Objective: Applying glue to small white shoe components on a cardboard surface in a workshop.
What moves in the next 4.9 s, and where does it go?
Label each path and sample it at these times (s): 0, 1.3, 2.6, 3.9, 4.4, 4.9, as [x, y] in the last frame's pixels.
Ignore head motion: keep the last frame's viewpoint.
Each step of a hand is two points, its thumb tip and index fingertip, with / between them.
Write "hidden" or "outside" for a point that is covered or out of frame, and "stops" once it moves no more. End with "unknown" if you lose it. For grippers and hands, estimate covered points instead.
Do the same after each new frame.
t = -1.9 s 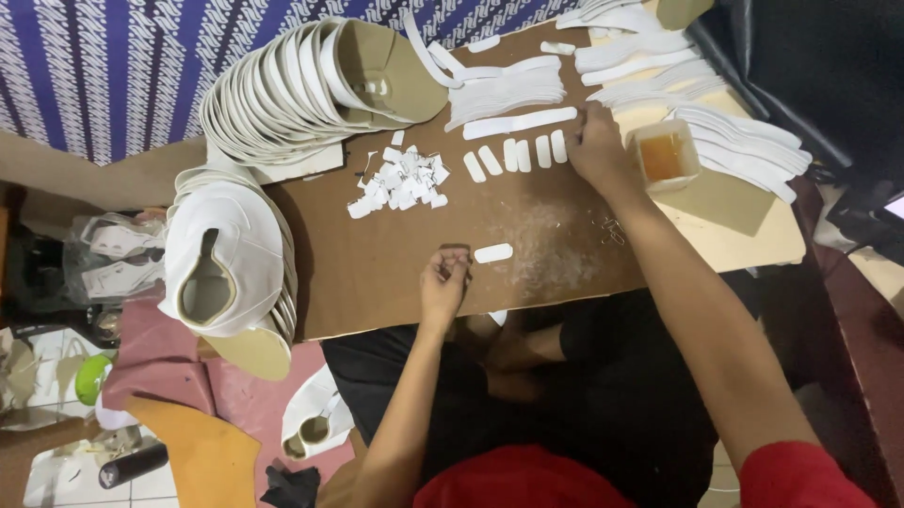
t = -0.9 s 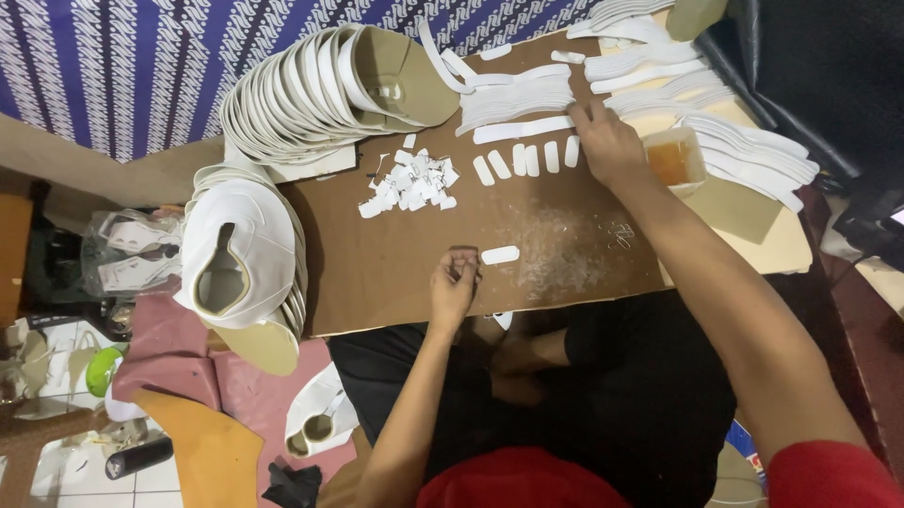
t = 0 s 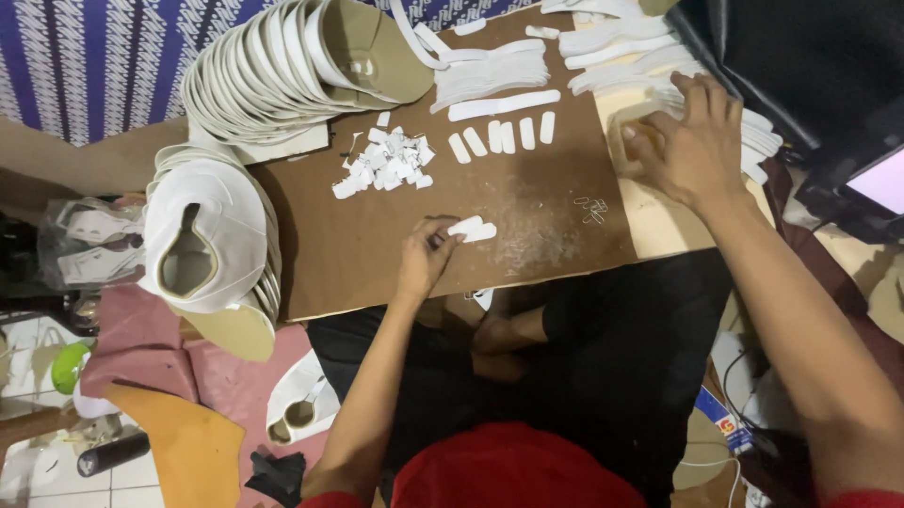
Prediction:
small white rounded strip: [465, 226] [521, 234] stops
left hand: [462, 236]/[460, 223] [523, 244]/[519, 232] [491, 251]/[493, 239] [511, 245]/[512, 235] [509, 242]/[504, 238] [509, 240]/[505, 232]
right hand: [630, 134]/[643, 124] [542, 257]/[543, 238] [524, 269]/[524, 240] [541, 263]/[546, 253] [562, 258]/[569, 235] [556, 260]/[569, 241]

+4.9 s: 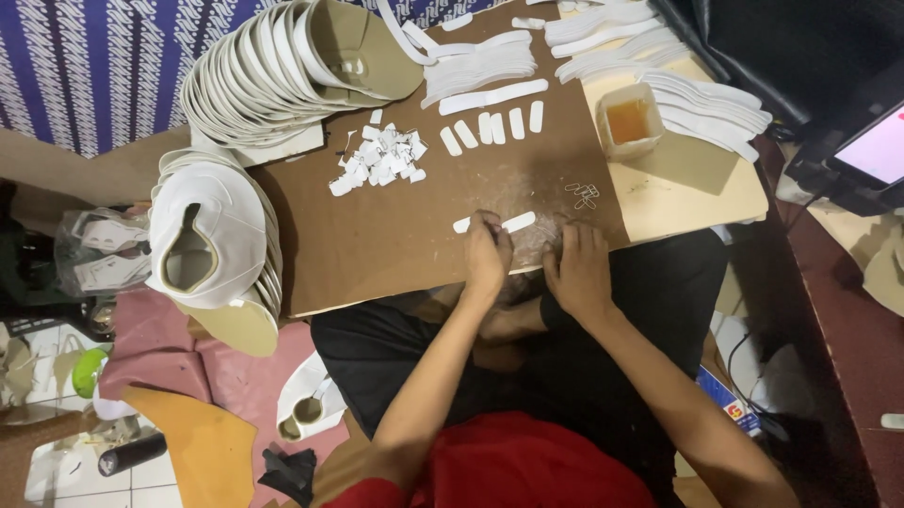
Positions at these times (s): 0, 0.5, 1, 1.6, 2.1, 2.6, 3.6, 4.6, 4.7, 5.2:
small white rounded strip: [518, 222] [519, 221] [522, 216] [515, 221] [537, 144] [551, 112] hidden [562, 106] stops
small white rounded strip: [468, 223] [468, 223] [468, 223] [468, 223] [468, 223] [468, 223] [468, 223] [468, 217] [462, 214] [526, 219]
left hand: [503, 230]/[498, 222] [509, 229]/[509, 225] [512, 216]/[517, 207] [512, 206]/[519, 201] [461, 160]/[452, 165] [458, 227]/[456, 222] [452, 228]/[451, 218] [464, 225]/[464, 214] [459, 224]/[457, 212] [525, 228]/[521, 215]
right hand: [547, 247]/[559, 228] [551, 249]/[563, 236] [577, 218]/[590, 179] [530, 231]/[537, 186] [548, 155]/[571, 130] [567, 121]/[581, 94] [567, 122]/[565, 107] [590, 129]/[608, 120] [590, 125]/[608, 124] [629, 142]/[645, 143]

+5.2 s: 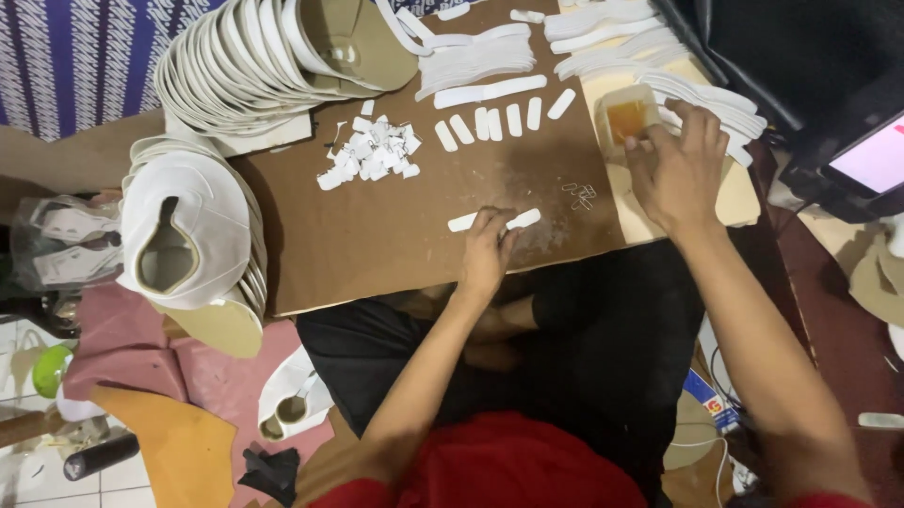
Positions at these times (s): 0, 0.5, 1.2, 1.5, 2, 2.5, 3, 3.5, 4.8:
left hand: [522, 228]/[518, 214] [522, 231]/[518, 220] [525, 239]/[513, 215] [513, 254]/[494, 223] [508, 247]/[496, 224] [511, 233]/[510, 226] [512, 231]/[504, 220] [499, 232]/[489, 222] [506, 237]/[507, 231]
right hand: [630, 144]/[645, 145] [551, 245]/[540, 224] [541, 249]/[543, 237] [524, 263]/[520, 244] [526, 255]/[533, 246] [546, 251]/[553, 243] [564, 237]/[572, 228] [570, 234]/[578, 215] [564, 239]/[574, 216]

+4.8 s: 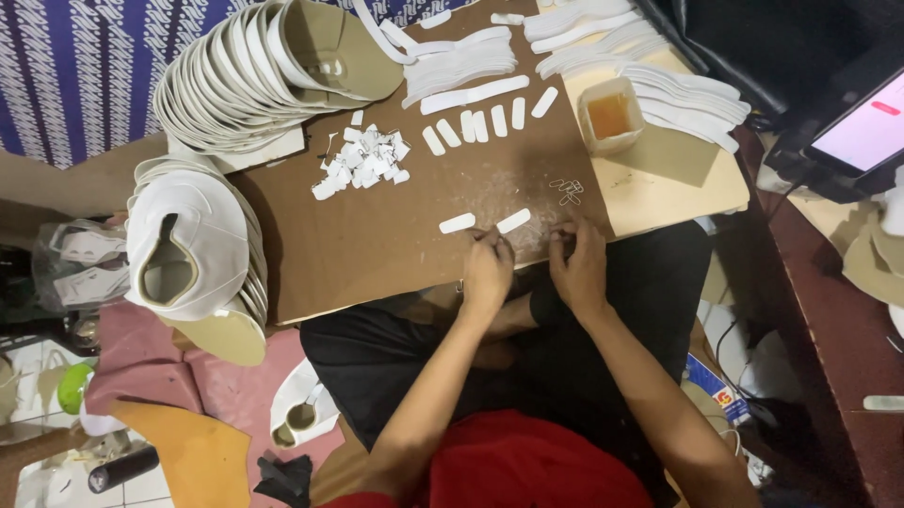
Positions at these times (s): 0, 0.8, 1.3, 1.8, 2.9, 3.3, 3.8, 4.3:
small white rounded strip: [513, 220] [515, 221] [547, 146] [547, 139] stops
small white rounded strip: [456, 223] [456, 223] [456, 223] [456, 223] [453, 218] [502, 220] [517, 220] [514, 221]
left hand: [499, 235]/[501, 230] [495, 229]/[489, 222] [535, 154]/[525, 145] [527, 143]/[523, 135] [447, 226]/[448, 216] [498, 232]/[496, 216] [516, 231]/[511, 221] [514, 230]/[510, 220]
right hand: [555, 235]/[564, 211] [560, 238]/[568, 210] [558, 237]/[568, 209] [560, 238]/[567, 207] [576, 121]/[601, 115] [602, 108]/[616, 118] [558, 211]/[566, 211] [530, 246]/[539, 233]

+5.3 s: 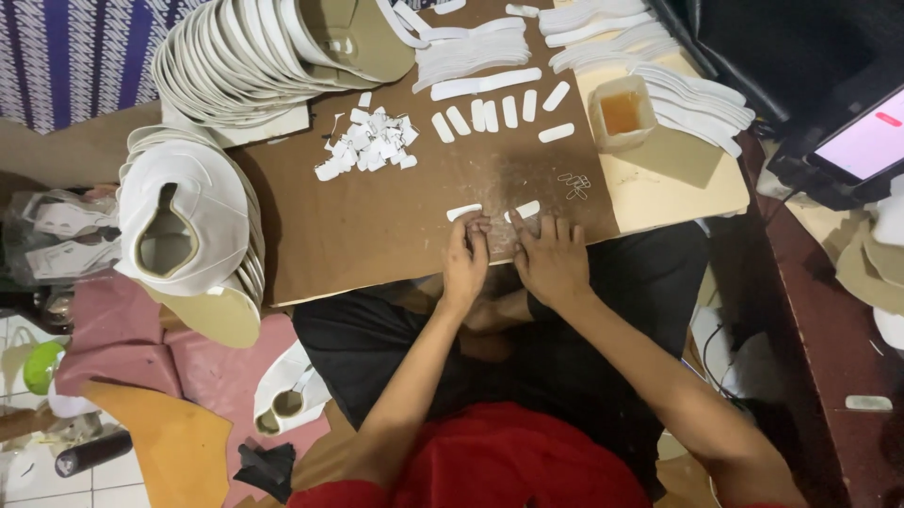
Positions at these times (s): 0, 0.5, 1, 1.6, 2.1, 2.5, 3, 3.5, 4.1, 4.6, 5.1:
small white rounded strip: [523, 212] [522, 212] [523, 213] [523, 213] [522, 211] [522, 211] [524, 211] [523, 211] [536, 169] [516, 143] [515, 141]
left hand: [475, 225]/[482, 213] [472, 226]/[482, 216] [492, 229]/[496, 221] [505, 226]/[508, 217] [507, 220]/[504, 213] [500, 219]/[502, 214] [502, 214]/[503, 210] [502, 214]/[503, 215] [523, 168]/[524, 173] [493, 148]/[497, 149] [481, 165]/[481, 160]
right hand: [517, 247]/[513, 216] [513, 251]/[509, 220] [524, 242]/[522, 211] [547, 241]/[563, 241] [547, 246]/[565, 233] [547, 247]/[564, 234] [549, 249]/[562, 231] [550, 247]/[562, 230] [549, 246]/[563, 234] [550, 248]/[564, 234] [559, 246]/[563, 232]

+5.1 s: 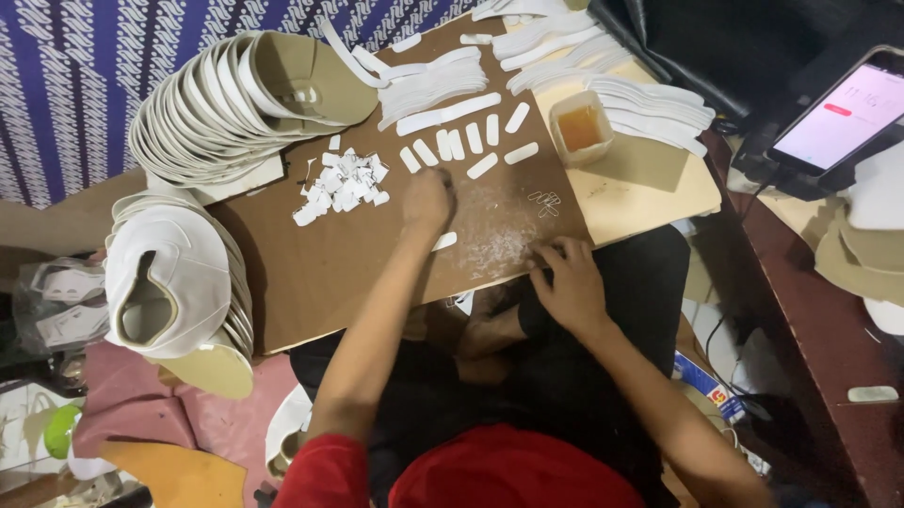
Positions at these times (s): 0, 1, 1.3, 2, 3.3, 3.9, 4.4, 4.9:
small white rounded strip: [444, 241] [461, 230] [482, 227] [481, 228] [481, 227] [484, 224] [486, 224] [451, 174]
left hand: [450, 192]/[450, 187] [455, 244]/[450, 231] [476, 238]/[473, 226] [476, 239]/[471, 229] [463, 242]/[462, 230] [468, 237]/[468, 231] [475, 231]/[475, 223] [439, 182]/[434, 175]
right hand: [532, 266]/[535, 250] [566, 152]/[585, 152] [577, 178]/[590, 179] [496, 254]/[496, 233] [482, 260]/[489, 238] [512, 258]/[522, 247] stops

